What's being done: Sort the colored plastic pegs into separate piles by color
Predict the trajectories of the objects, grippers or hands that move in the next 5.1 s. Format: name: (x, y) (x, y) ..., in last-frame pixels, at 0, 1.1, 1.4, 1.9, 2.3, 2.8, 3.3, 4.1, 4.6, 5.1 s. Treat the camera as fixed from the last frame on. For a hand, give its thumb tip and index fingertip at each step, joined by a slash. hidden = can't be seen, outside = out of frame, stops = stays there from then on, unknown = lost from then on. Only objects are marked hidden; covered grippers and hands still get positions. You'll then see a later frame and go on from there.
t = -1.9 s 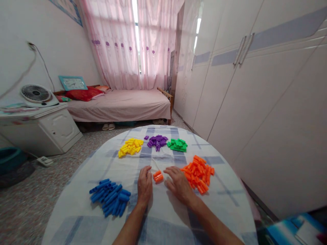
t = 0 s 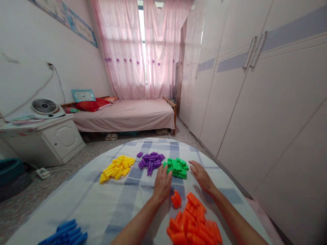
pile of orange pegs: (194, 225) (194, 225) (194, 225) (194, 225) (194, 225) (198, 222) (169, 223) (132, 194) stops
pile of green pegs: (176, 167) (185, 178) (185, 178) (185, 178) (185, 178) (185, 178) (185, 178) (185, 178) (185, 176) (159, 191)
pile of blue pegs: (65, 235) (65, 235) (65, 235) (65, 235) (65, 235) (83, 241) (132, 227) (137, 216) stops
left hand: (170, 172)/(169, 166) (147, 148)/(146, 148) (153, 148)/(153, 148) outside outside (57, 230)/(66, 216) (115, 218)/(119, 204) (110, 196)/(126, 191) (118, 182)/(130, 182) (120, 180)/(130, 180)
right hand: (192, 167)/(188, 163) (202, 173)/(198, 169) (205, 173)/(201, 170) (214, 183)/(208, 179) (229, 212)/(221, 202) (222, 212)/(215, 202) (175, 216)/(177, 202) (181, 184)/(178, 174) (189, 164)/(187, 162) (161, 177)/(157, 175)

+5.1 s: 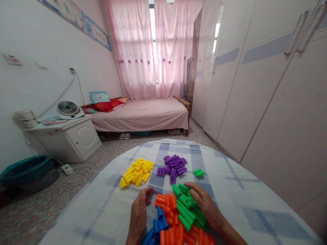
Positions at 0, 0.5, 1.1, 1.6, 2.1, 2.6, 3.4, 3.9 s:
pile of green pegs: (189, 206) (179, 222) (173, 220) (164, 219) stops
pile of purple pegs: (174, 167) (174, 167) (174, 167) (174, 169) (185, 210) (171, 220) (171, 220) (179, 223)
right hand: (191, 191)/(184, 186) (185, 195)/(178, 185) (183, 193)/(176, 195) (164, 157)/(165, 154) (170, 198)/(166, 195) (177, 165)/(177, 159) (151, 180)/(154, 173) (177, 216)/(171, 200)

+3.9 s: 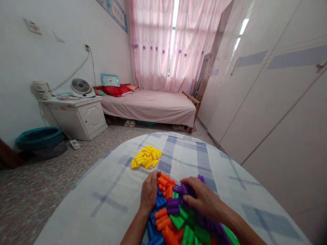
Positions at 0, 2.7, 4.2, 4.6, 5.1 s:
pile of yellow pegs: (147, 157) (159, 171) hidden hidden hidden
heap of mixed-color pegs: hidden hidden (191, 227) outside outside
left hand: (155, 172)/(162, 173) (162, 149)/(164, 149) (210, 207)/(209, 206) outside (151, 238)/(146, 214)
right hand: (186, 199)/(180, 185) (226, 188)/(222, 186) (210, 192)/(205, 184) (194, 229)/(186, 216) outside/(235, 229)

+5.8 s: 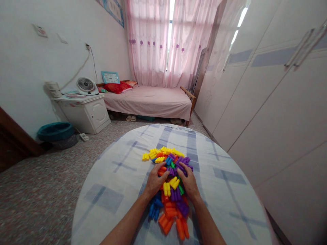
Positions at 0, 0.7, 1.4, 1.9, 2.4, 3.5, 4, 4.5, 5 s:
heap of mixed-color pegs: (171, 184) (169, 191) (170, 178) (169, 172) (171, 175) (167, 179) (167, 177) (166, 182) (166, 187)
left hand: (168, 171)/(167, 163) (159, 202)/(158, 186) (164, 205)/(166, 183) (161, 176)/(167, 163) (149, 157)/(148, 153) (156, 158)/(160, 158) (161, 147)/(164, 145) (170, 143)/(173, 147) (163, 171)/(170, 167)
right hand: (178, 169)/(179, 162) (183, 207)/(186, 187) (179, 200)/(180, 180) (171, 170)/(173, 156) (192, 162)/(194, 158) (187, 163)/(184, 156) (180, 149)/(177, 147) (172, 148)/(169, 145) (173, 185)/(169, 173)

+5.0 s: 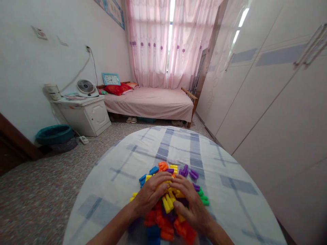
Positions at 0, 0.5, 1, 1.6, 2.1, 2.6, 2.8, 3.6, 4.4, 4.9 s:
heap of mixed-color pegs: (169, 199) (171, 200) (179, 198) (174, 196) (175, 198) (173, 188) (171, 184) (171, 189) (171, 189) (173, 183)
left hand: (165, 183)/(173, 178) (151, 195)/(149, 182) (166, 189)/(164, 178) (158, 183)/(157, 173) outside/(165, 213) (174, 211)/(170, 189) (174, 194)/(168, 175) outside/(191, 240) (146, 179)/(144, 170) (158, 173)/(157, 166)
right hand: (177, 199)/(172, 184) (199, 198)/(196, 190) (195, 188)/(194, 178) (177, 194)/(176, 178) outside/(197, 219) (178, 202)/(183, 186) (178, 187)/(182, 174) outside/(185, 221) (199, 178)/(200, 170) (193, 173)/(191, 168)

